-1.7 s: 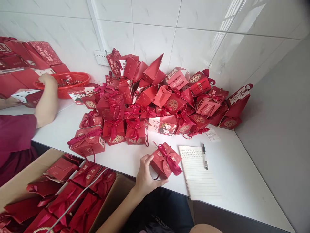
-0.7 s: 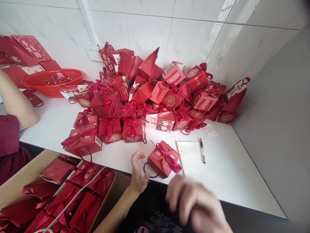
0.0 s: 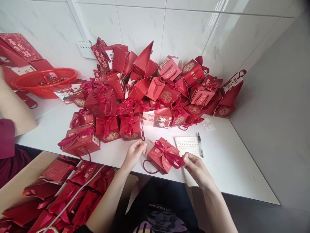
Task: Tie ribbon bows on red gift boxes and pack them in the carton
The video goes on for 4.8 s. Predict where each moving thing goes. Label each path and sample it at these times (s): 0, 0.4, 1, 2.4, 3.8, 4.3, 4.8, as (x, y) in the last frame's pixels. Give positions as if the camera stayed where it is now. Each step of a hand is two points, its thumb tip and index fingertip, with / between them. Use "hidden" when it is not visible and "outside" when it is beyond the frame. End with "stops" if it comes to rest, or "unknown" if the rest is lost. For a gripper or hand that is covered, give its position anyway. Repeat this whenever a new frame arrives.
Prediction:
red gift box with satin ribbon: (163, 156) (167, 158) (168, 160) (167, 153) (166, 154) stops
left hand: (145, 143)/(142, 150) (155, 145)/(153, 148) (123, 116)/(124, 130) (167, 148)/(166, 147) (164, 146)/(165, 148) (165, 146)/(164, 143) (163, 149)/(166, 146)
right hand: (184, 156)/(186, 164) (184, 152)/(186, 161) (241, 128)/(232, 135) (172, 146)/(171, 150) (171, 148)/(173, 153) (170, 145)/(170, 149) (171, 154)/(171, 155)

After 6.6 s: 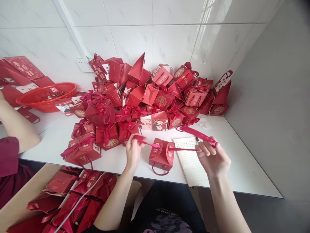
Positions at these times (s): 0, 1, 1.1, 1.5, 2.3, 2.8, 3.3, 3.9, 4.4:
red gift box with satin ribbon: (162, 155) (162, 155) (161, 156) (161, 157) (161, 160) (148, 163) (150, 164) (149, 162) (151, 161)
left hand: (138, 135)/(140, 138) (130, 118)/(125, 125) (128, 112)/(123, 123) (127, 107)/(132, 111) (162, 117)/(165, 116) (156, 120)/(158, 119) (153, 117)/(155, 121) (149, 114)/(150, 120) (155, 121)/(155, 125)
right hand: (216, 142)/(213, 147) (207, 144)/(206, 133) (201, 143)/(200, 129) (190, 135)/(187, 132) (179, 116)/(177, 117) (155, 119)/(157, 111) (155, 118)/(153, 118) (159, 128)/(152, 124) (153, 129)/(153, 128)

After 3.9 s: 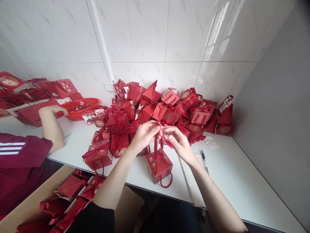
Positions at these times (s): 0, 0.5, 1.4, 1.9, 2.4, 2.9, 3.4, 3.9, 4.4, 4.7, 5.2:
red gift box with satin ribbon: (159, 166) (160, 165) (161, 164) (162, 165) (162, 166) (161, 166) (163, 165) (164, 165) (178, 171) (181, 172) (182, 172)
left hand: (161, 126)/(161, 131) (165, 132)/(165, 135) (139, 141)/(142, 141) (127, 157)/(126, 162) (125, 164)/(123, 167) (149, 160)/(148, 168) (153, 161)/(148, 169) (153, 163)/(146, 169) (163, 162)/(160, 171) (157, 183)/(158, 181) (93, 213)/(73, 209)
right hand: (168, 137)/(162, 134) (162, 140)/(163, 138) (180, 135)/(186, 130) (200, 148)/(203, 144) (202, 153)/(205, 151) (168, 154)/(172, 161) (173, 158)/(178, 163) (176, 160)/(181, 164) (191, 166)/(196, 175) (191, 168)/(197, 180) (192, 170)/(201, 182)

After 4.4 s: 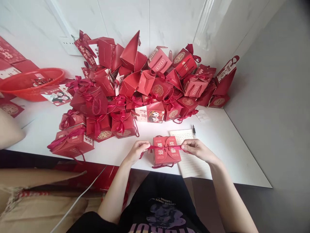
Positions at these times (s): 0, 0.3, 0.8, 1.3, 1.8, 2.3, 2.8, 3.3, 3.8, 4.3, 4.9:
red gift box with satin ribbon: (166, 151) (170, 152) (170, 151) (166, 150) (168, 149) (168, 148) (166, 160) (169, 168) (168, 154) stops
left hand: (150, 144)/(148, 152) (143, 165)/(145, 162) (67, 210)/(36, 213) (98, 187)/(85, 180) (158, 143)/(154, 151) (142, 144)/(137, 153) (163, 121)/(176, 115) (162, 120)/(169, 122) (158, 151)/(154, 152) (160, 151)/(151, 157) (157, 151)/(148, 156)
right hand: (181, 145)/(185, 152) (180, 147)/(186, 156) (182, 148)/(189, 158) (179, 148)/(184, 156) (183, 146)/(185, 154) (199, 150)/(195, 146) (173, 128)/(175, 133) (187, 122)/(186, 134) (180, 146)/(180, 145) (181, 147)/(184, 153) (182, 148)/(186, 154)

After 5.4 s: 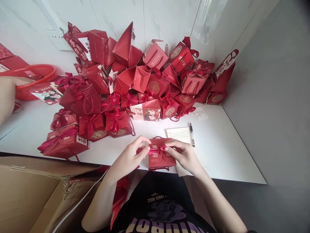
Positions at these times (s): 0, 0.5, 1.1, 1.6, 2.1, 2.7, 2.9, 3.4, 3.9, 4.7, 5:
left hand: (150, 147)/(151, 148) (149, 150)/(152, 153) (156, 145)/(158, 149) (157, 141)/(155, 148) (159, 141)/(160, 142) (158, 146)/(158, 148) (159, 144)/(158, 145) (159, 142)/(157, 145) (151, 143)/(151, 146) (150, 157)/(150, 160) (148, 158)/(148, 162)
right hand: (165, 149)/(161, 149) (164, 148)/(159, 147) (161, 147)/(157, 149) (161, 147)/(160, 142) (161, 148)/(164, 144) (163, 146)/(163, 145) (165, 145)/(163, 145) (164, 152)/(164, 150) (172, 151)/(166, 153) (170, 153)/(173, 161) (165, 154)/(170, 160)

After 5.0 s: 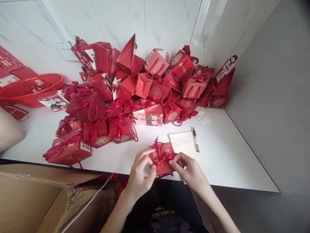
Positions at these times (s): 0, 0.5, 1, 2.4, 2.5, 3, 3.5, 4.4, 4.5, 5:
left hand: (152, 164)/(153, 168) (149, 158)/(148, 165) (149, 159)/(148, 158) (160, 156)/(160, 156) (160, 157)/(161, 157) (159, 155)/(161, 157) (159, 154)/(161, 154) (161, 154)/(159, 150) (159, 154)/(155, 148) (152, 152)/(150, 158)
right hand: (170, 160)/(174, 166) (173, 156)/(179, 161) (178, 148)/(175, 158) (151, 146)/(150, 150) (150, 145)/(150, 149) (150, 134)/(151, 136) (170, 145)/(174, 146) (170, 135)/(174, 132) (172, 148)/(176, 145) (167, 158)/(172, 161)

